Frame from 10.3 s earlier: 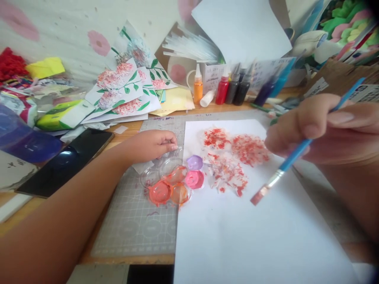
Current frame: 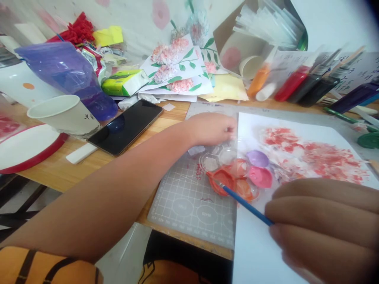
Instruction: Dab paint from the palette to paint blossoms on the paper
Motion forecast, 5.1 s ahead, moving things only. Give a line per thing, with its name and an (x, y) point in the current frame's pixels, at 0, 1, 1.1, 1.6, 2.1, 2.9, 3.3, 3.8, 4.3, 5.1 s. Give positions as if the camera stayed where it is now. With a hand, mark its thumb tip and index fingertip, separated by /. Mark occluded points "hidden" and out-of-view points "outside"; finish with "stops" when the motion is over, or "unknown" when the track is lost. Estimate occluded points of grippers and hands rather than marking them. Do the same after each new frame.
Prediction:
blue-handled paintbrush: hidden (319, 183) (330, 184) (362, 187) (346, 164) (345, 161) (355, 179) (356, 174) (370, 172) (373, 183)

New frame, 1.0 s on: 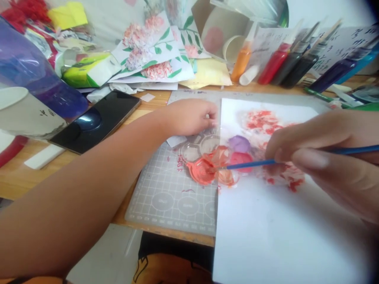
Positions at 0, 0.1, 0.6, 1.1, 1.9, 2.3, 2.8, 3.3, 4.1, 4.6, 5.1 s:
blue-handled paintbrush: (290, 159) (299, 158) (329, 158) (315, 135) (313, 132) (322, 150) (323, 145) (337, 140) hidden (325, 153) (327, 160)
right hand: (287, 156)/(264, 157) (279, 153)/(249, 153) (283, 164)/(281, 181) (270, 143)/(261, 159) (263, 138)/(257, 159) (257, 154)/(236, 162) (266, 153)/(255, 170) (268, 156)/(249, 167) (276, 165)/(260, 172) (291, 167)/(262, 174) (297, 164)/(249, 152)

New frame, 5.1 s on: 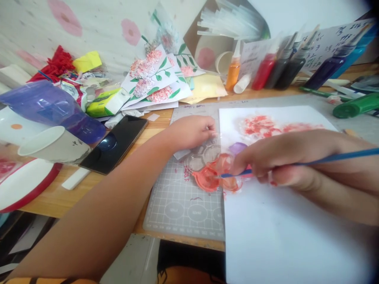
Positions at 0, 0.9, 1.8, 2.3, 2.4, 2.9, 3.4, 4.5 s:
blue-handled paintbrush: (305, 163) (297, 164) (293, 160) (291, 159) (293, 164) (302, 177) (303, 161) (303, 144)
right hand: (276, 169)/(245, 160) (274, 172)/(249, 169) (269, 175)/(247, 171) (270, 171)/(251, 169) (269, 178)/(248, 173) (282, 188)/(256, 185) (261, 182)/(257, 185) (256, 156)/(256, 178)

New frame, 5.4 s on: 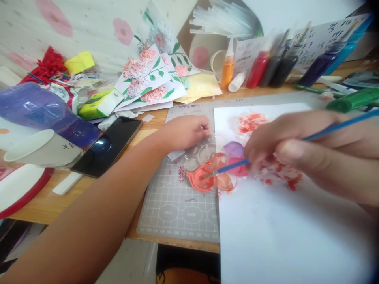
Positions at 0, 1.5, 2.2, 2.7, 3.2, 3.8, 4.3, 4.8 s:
blue-handled paintbrush: (299, 141) (294, 149) (287, 149) (282, 145) (301, 180) (302, 130) (316, 143) (296, 144)
right hand: (262, 146)/(261, 171) (255, 155)/(251, 174) (246, 157)/(248, 176) (251, 162)/(238, 177) (244, 177)/(241, 182) (241, 169)/(249, 193) (252, 154)/(248, 170) (250, 156)/(247, 171)

